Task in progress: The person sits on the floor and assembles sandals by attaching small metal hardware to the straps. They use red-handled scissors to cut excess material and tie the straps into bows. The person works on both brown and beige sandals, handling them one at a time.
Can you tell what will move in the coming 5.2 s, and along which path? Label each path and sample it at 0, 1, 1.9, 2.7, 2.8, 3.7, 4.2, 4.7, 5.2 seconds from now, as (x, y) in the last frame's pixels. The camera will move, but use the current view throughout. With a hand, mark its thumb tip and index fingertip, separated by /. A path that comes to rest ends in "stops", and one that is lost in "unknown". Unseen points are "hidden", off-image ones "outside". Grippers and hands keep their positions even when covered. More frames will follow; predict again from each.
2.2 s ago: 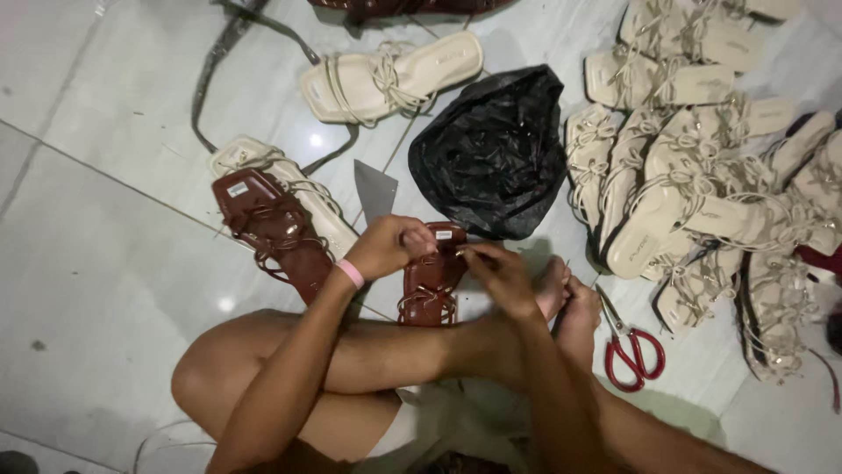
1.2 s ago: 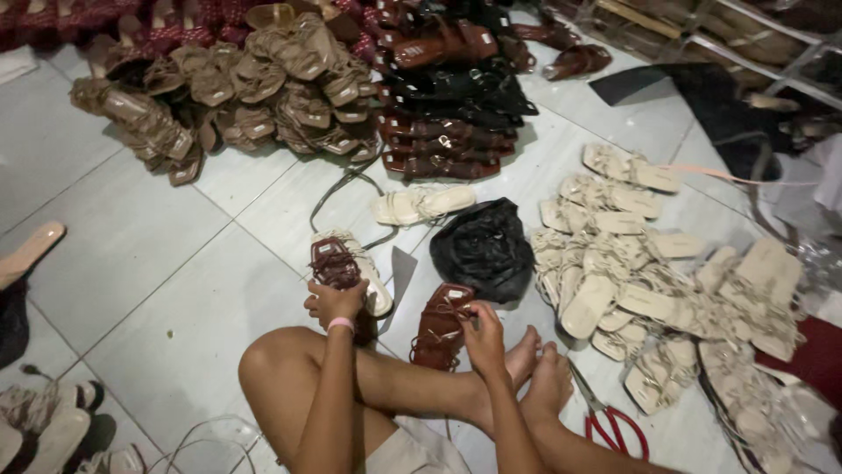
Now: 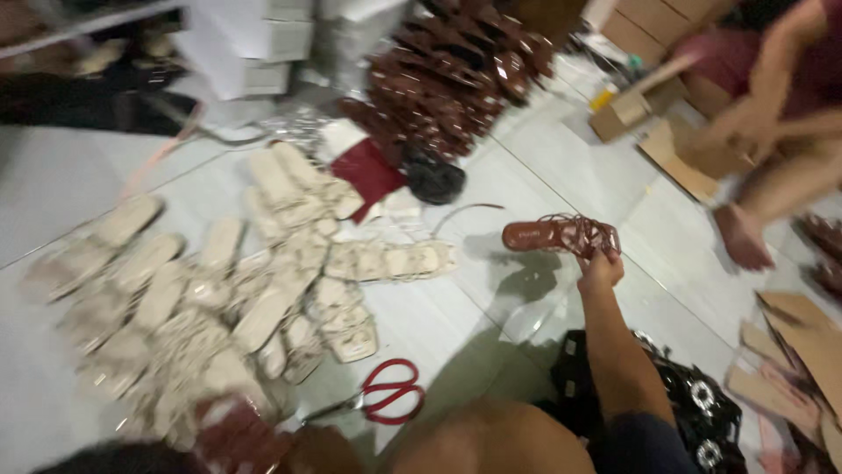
brown strappy sandal: (247, 441) outside outside outside outside outside outside outside outside
black plastic bag: (184, 409) (184, 409) (184, 409) (41, 459) (25, 473) outside stops
left hand: (372, 404)/(296, 365) outside outside outside outside outside outside outside outside
right hand: (595, 233)/(600, 226) (384, 264)/(383, 244) (263, 433)/(261, 432) (231, 341)/(227, 334) (163, 435)/(156, 421) outside outside outside outside

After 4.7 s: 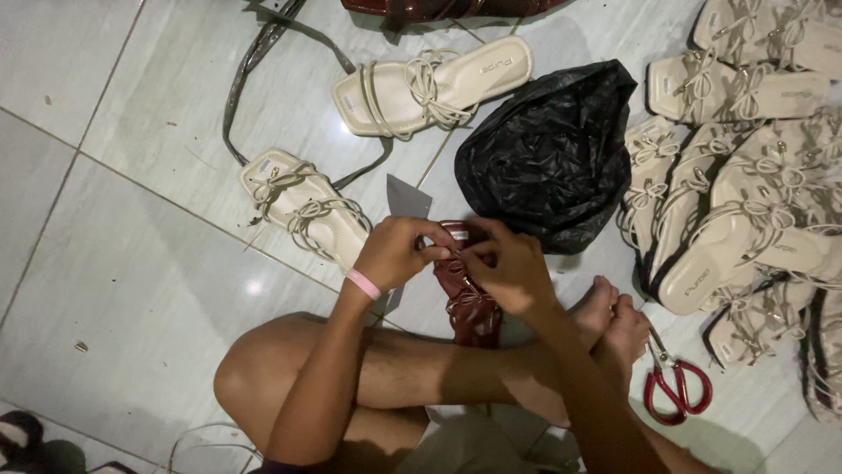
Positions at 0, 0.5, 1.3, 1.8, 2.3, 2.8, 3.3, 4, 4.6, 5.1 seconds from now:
brown strappy sandal: (470, 287) (467, 291) (458, 266) stops
red-handled scissors: (670, 371) (670, 371) (658, 372) (668, 373) (733, 395) (560, 342) (555, 347) (557, 350) (648, 383) (565, 357)
left hand: (449, 255)/(452, 243) (448, 258)/(449, 252) (448, 241)/(453, 238) (452, 236)/(458, 233) (485, 239)/(488, 236) (529, 291)/(532, 289) (525, 292)/(528, 283) (531, 297)/(533, 284) (538, 285)/(538, 283) (531, 297)/(536, 290)
right hand: (466, 255)/(472, 221) (466, 258)/(465, 225) (646, 354)/(655, 354) (644, 379)/(678, 364) (706, 394)/(692, 388) (577, 334)/(593, 320) (576, 342)/(554, 337) (568, 359)/(557, 349) (665, 357)/(640, 359) (573, 373)/(566, 352)

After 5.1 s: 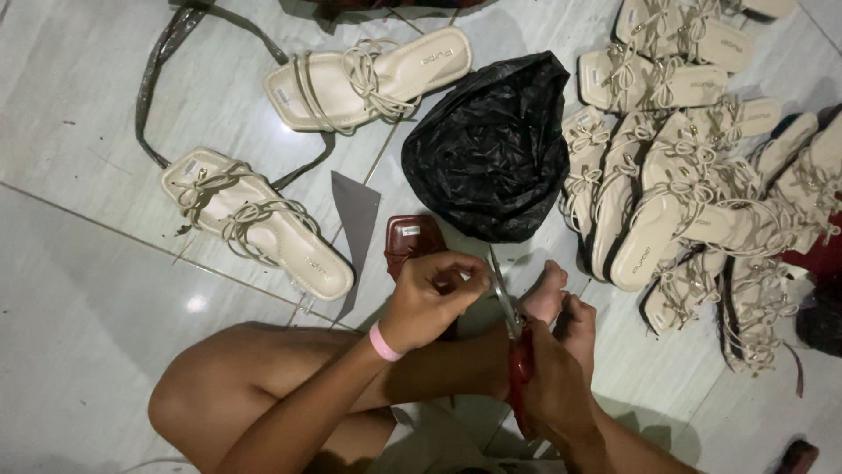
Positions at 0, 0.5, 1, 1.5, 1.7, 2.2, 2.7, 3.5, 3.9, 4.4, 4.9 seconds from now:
brown strappy sandal: (413, 250) (413, 250) (413, 250) (413, 250) (413, 250) (413, 250) (413, 250) (413, 250) (413, 250) (401, 274) (393, 272)
red-handled scissors: (517, 340) (511, 340) (608, 345) (610, 322) (603, 320) (615, 317) stops
left hand: (483, 284)/(487, 277) (481, 287)/(483, 278) (479, 276)/(482, 271) (469, 277)/(473, 267) (460, 268)/(459, 258) (408, 205)/(411, 200) (430, 202)/(432, 197) (433, 217)/(432, 211) (421, 223)/(421, 219) (401, 253)/(400, 245) (398, 249)/(398, 251)
right hand: (524, 354)/(518, 335) (516, 353)/(519, 327) (600, 367)/(605, 353) (612, 343)/(619, 324) (602, 318)/(611, 306) (503, 129)/(521, 116) (485, 204)/(487, 195) (453, 222)/(454, 212) (440, 228)/(443, 223) (422, 247)/(425, 238) (415, 255)/(416, 244)

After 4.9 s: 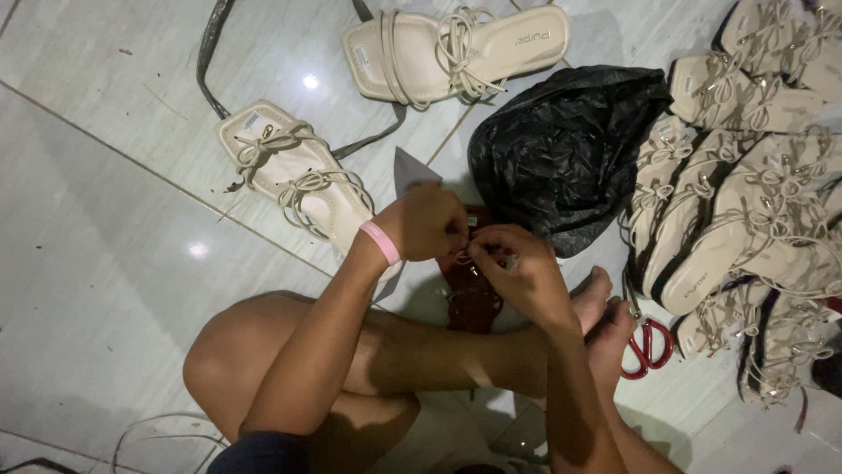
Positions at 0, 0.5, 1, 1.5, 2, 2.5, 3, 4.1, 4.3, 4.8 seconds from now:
left hand: (456, 242)/(455, 244) (450, 232)/(449, 225) (451, 235)/(452, 229) (455, 248)/(455, 244) (455, 246)/(459, 239) (462, 243)/(468, 229) (457, 232)/(456, 223) (462, 238)/(460, 236) stops

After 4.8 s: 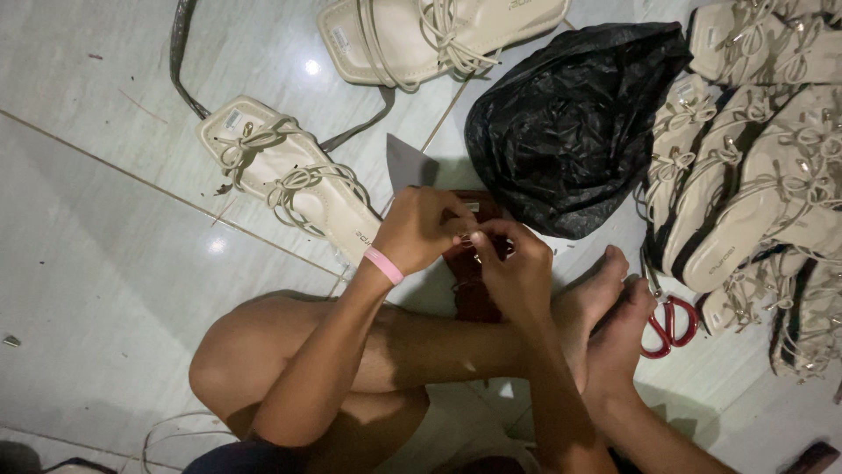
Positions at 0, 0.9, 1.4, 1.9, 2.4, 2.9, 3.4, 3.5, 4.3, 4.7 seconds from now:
left hand: (468, 226)/(466, 221) (467, 229)/(464, 225) (460, 229)/(459, 224) (466, 231)/(460, 223) (476, 230)/(475, 209) (492, 254)/(490, 236) (489, 252)/(489, 240) (489, 253)/(489, 239) (489, 257)/(489, 241) (490, 249)/(492, 240)
right hand: (475, 235)/(481, 228) (479, 236)/(483, 230) (478, 241)/(483, 227) (476, 235)/(481, 228) (624, 181)/(623, 174) (568, 268)/(581, 258) (565, 263)/(568, 257) (560, 274)/(565, 265) (555, 291)/(554, 281) (550, 257)/(549, 247)

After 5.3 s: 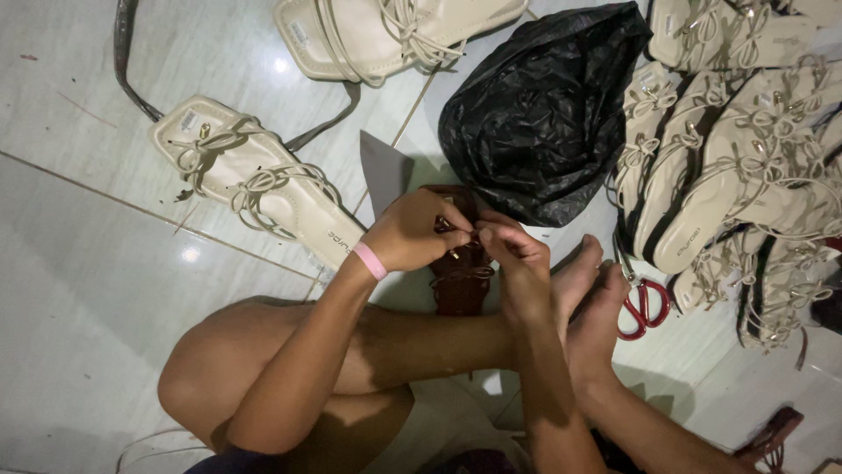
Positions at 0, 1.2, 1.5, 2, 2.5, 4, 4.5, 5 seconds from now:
black plastic bag: (539, 116) (539, 116) (539, 116) (539, 116) (529, 109) (530, 134) stops
right hand: (488, 233)/(482, 226) (482, 235)/(484, 224) (481, 233)/(483, 222) (581, 136)/(586, 124) (567, 95)/(581, 70) (509, 240)/(506, 230) (493, 238)/(489, 225) (490, 239)/(488, 227)

